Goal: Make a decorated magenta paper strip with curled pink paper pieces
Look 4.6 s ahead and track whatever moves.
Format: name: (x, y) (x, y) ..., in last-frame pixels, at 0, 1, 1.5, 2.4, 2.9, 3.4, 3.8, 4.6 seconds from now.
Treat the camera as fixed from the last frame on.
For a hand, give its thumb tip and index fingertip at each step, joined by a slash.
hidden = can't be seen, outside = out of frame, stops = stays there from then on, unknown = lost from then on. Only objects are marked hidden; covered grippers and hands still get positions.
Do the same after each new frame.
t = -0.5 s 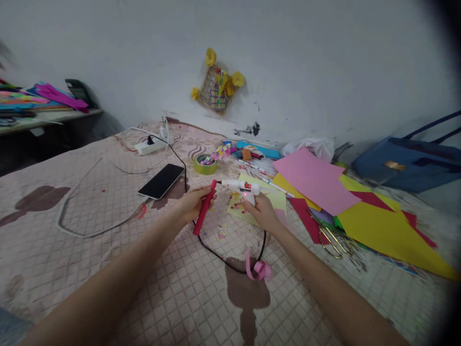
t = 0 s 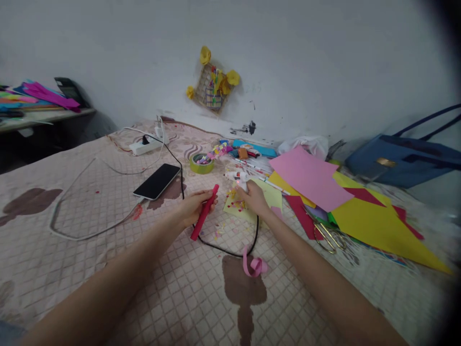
magenta paper strip: (205, 211) (219, 237) (226, 247) (231, 252) stops
curled pink paper strip: (254, 266) (247, 250) (264, 246) (258, 252) (257, 253) (258, 255) (256, 256) (257, 247)
white hot glue gun: (239, 180) (247, 185) stops
left hand: (213, 195)/(214, 194) (234, 219)/(235, 217) (246, 229)/(246, 225) (249, 232)/(249, 228) (251, 235)/(252, 231) (253, 236)/(253, 234) (254, 236)/(252, 234) (255, 240)/(253, 233)
right hand: (238, 188)/(242, 191) (250, 251)/(252, 258) (263, 229)/(261, 234) (263, 226)/(261, 235) (258, 227)/(259, 236) (257, 228)/(260, 240) (257, 229)/(259, 241) (264, 225)/(257, 237)

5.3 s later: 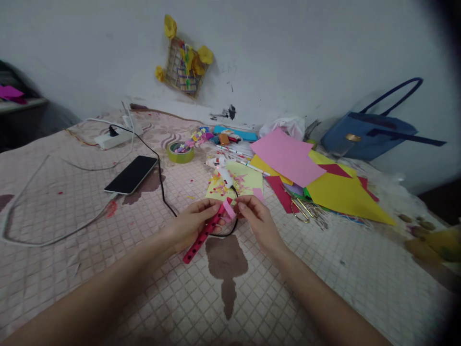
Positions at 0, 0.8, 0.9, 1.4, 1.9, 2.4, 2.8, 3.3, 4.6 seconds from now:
magenta paper strip: (207, 231) (218, 224) (220, 220) (208, 208) (212, 207) (220, 224) (223, 230) (215, 220) (184, 194)
curled pink paper strip: (228, 210) (238, 218) (239, 214) (223, 197) (227, 203) (235, 217) (238, 224) (227, 211) (194, 185)
white hot glue gun: (223, 170) (223, 170) (223, 170) (223, 170) (223, 170) (223, 170) (223, 170) (223, 170) (243, 169)
left hand: (223, 208)/(224, 207) (229, 221)/(229, 218) (228, 219)/(227, 215) (218, 205)/(216, 200) (218, 202)/(219, 201) (225, 215)/(229, 214) (231, 224)/(234, 220) (223, 213)/(223, 201) (192, 189)/(196, 169)
right hand: (241, 204)/(236, 201) (246, 201)/(242, 203) (250, 198)/(244, 198) (245, 204)/(242, 200) (245, 203)/(239, 202) (251, 198)/(245, 194) (257, 198)/(244, 198) (254, 196)/(245, 198) (235, 180)/(237, 189)

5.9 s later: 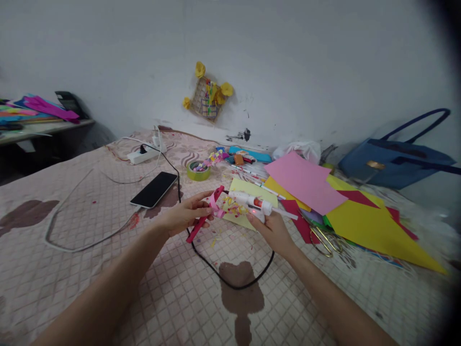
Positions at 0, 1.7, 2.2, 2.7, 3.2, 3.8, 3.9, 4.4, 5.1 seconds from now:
magenta paper strip: (205, 214) (217, 230) (232, 251) (234, 258) (233, 261) (233, 262) (233, 261) (231, 252) (232, 252)
curled pink paper strip: (215, 206) (230, 226) (251, 244) (251, 250) (253, 250) (254, 250) (253, 251) (249, 240) (250, 243)
white hot glue gun: (253, 204) (232, 189) (242, 196) stops
left hand: (214, 211)/(217, 192) (226, 225)/(231, 216) (240, 243)/(248, 236) (243, 255)/(252, 243) (243, 254)/(252, 247) (242, 255)/(250, 248) (241, 254)/(250, 248) (239, 246)/(247, 237) (241, 248)/(250, 238)
right hand: (249, 215)/(244, 208) (230, 196)/(232, 196) (267, 224)/(258, 219) (264, 226)/(258, 218) (261, 227)/(257, 220) (261, 227)/(256, 220) (264, 225)/(256, 220) (286, 217)/(281, 223) (268, 224)/(263, 233)

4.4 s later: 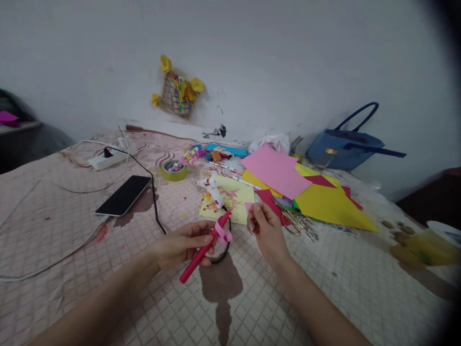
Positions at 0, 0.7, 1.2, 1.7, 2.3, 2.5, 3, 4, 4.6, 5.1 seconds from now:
magenta paper strip: (206, 247) (207, 247) (208, 246) (205, 237) (200, 222) (201, 223) (191, 212) (220, 227) (213, 224) (213, 226)
curled pink paper strip: (223, 233) (224, 235) (224, 234) (219, 226) (208, 206) (209, 207) (199, 196) (230, 210) (227, 216) (226, 218)
left hand: (214, 240)/(222, 230) (215, 241)/(224, 230) (215, 241)/(224, 228) (211, 233)/(216, 220) (202, 217)/(205, 210) (203, 218)/(208, 209) (193, 207)/(195, 202) (221, 219)/(225, 211) (222, 217)/(222, 212) (222, 220)/(221, 214)
right hand: (256, 206)/(252, 212) (240, 214)/(237, 223) (233, 220)/(232, 222) (278, 198)/(276, 215) (205, 245)/(204, 239) (201, 249)/(205, 255) (307, 183)/(304, 186) (254, 203)/(245, 205) (239, 224)/(239, 215) (234, 229)/(233, 224)

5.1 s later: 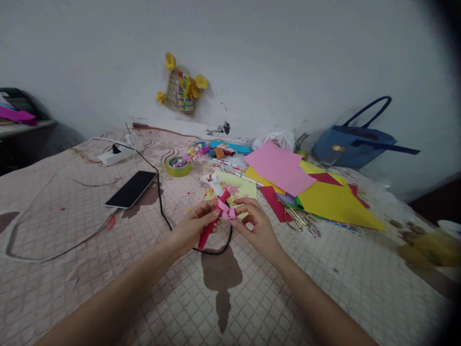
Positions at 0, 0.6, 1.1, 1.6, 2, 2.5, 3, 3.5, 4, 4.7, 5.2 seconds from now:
magenta paper strip: (214, 218) (217, 219) (218, 219) (217, 213) (213, 210) (212, 209) (212, 210) (212, 212) (216, 205) (227, 206) (219, 211)
curled pink paper strip: (227, 211) (230, 215) (232, 214) (227, 209) (223, 205) (220, 203) (218, 195) (219, 194) (217, 205) (224, 212) (224, 210)
left hand: (222, 212)/(222, 207) (221, 212)/(221, 212) (224, 217)/(223, 214) (221, 213)/(219, 209) (218, 209)/(218, 209) (215, 205)/(216, 207) (215, 205)/(215, 208) (215, 206)/(215, 207) (215, 208)/(214, 203) (220, 214)/(222, 209) (221, 216)/(222, 208)
right hand: (234, 222)/(234, 217) (242, 209)/(239, 208) (242, 209)/(239, 206) (232, 223)/(231, 216) (233, 223)/(232, 223) (235, 222)/(233, 220) (234, 223)/(230, 222) (240, 215)/(234, 216) (245, 205)/(225, 215) (223, 229)/(224, 228) (228, 220)/(230, 225)

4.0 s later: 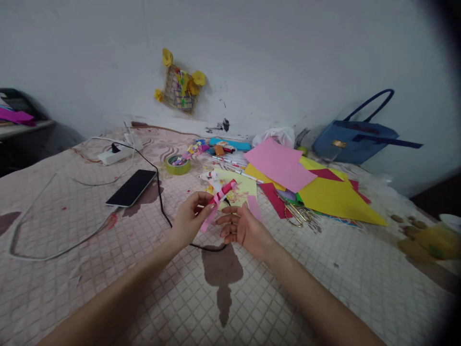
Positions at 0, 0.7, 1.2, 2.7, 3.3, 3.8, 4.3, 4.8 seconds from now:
magenta paper strip: (216, 202) (227, 203) (218, 208) (227, 202) (240, 207) (233, 199) stops
curled pink paper strip: (217, 202) (223, 209) (224, 207) (223, 206) (236, 214) (235, 197) stops
left hand: (215, 205)/(214, 200) (220, 211)/(222, 206) (221, 213)/(222, 205) (219, 209)/(219, 206) (226, 220)/(227, 217) (224, 216)/(222, 214) stops
right hand: (245, 202)/(225, 212) (223, 226)/(224, 225) (228, 217)/(230, 221) (231, 214)/(230, 211) (240, 207)/(241, 211) (235, 215)/(237, 205) unknown

